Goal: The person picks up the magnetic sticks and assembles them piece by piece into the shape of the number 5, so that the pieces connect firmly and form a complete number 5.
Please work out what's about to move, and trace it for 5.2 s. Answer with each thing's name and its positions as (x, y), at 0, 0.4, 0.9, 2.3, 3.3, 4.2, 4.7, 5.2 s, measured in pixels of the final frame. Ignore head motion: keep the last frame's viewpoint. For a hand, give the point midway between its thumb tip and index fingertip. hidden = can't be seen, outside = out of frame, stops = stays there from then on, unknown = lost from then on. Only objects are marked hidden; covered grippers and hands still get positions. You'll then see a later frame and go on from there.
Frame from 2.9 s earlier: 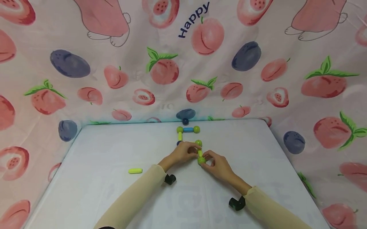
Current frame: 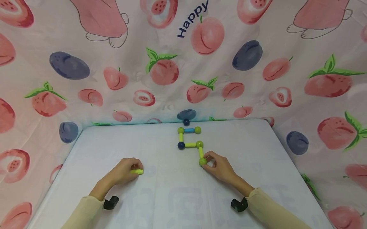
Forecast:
lime-green magnetic stick: (136, 172) (139, 168) (149, 164) (183, 160) (193, 161) stops
left hand: (141, 171) (143, 168) (153, 163) (187, 160) (196, 162) (196, 162) (191, 156) (190, 147)

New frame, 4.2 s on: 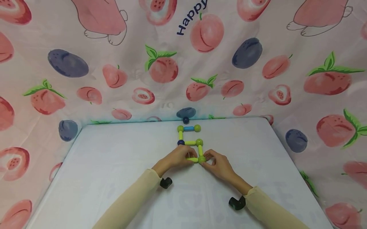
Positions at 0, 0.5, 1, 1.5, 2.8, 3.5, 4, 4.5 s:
dark blue magnetic ball: (186, 120) (186, 120) (186, 120) (186, 120) (184, 120) (184, 121) (189, 121) (182, 129)
left hand: (196, 160) (191, 154) (189, 145) (188, 122) (189, 120) (190, 122) (193, 123) (184, 129)

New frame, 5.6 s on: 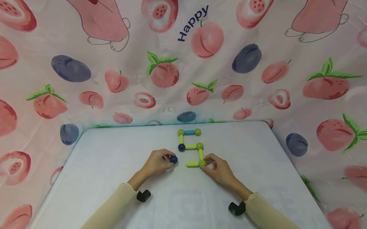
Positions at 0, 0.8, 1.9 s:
dark blue magnetic ball: (174, 159) (179, 164) (182, 164)
left hand: (175, 160) (181, 163) (184, 163)

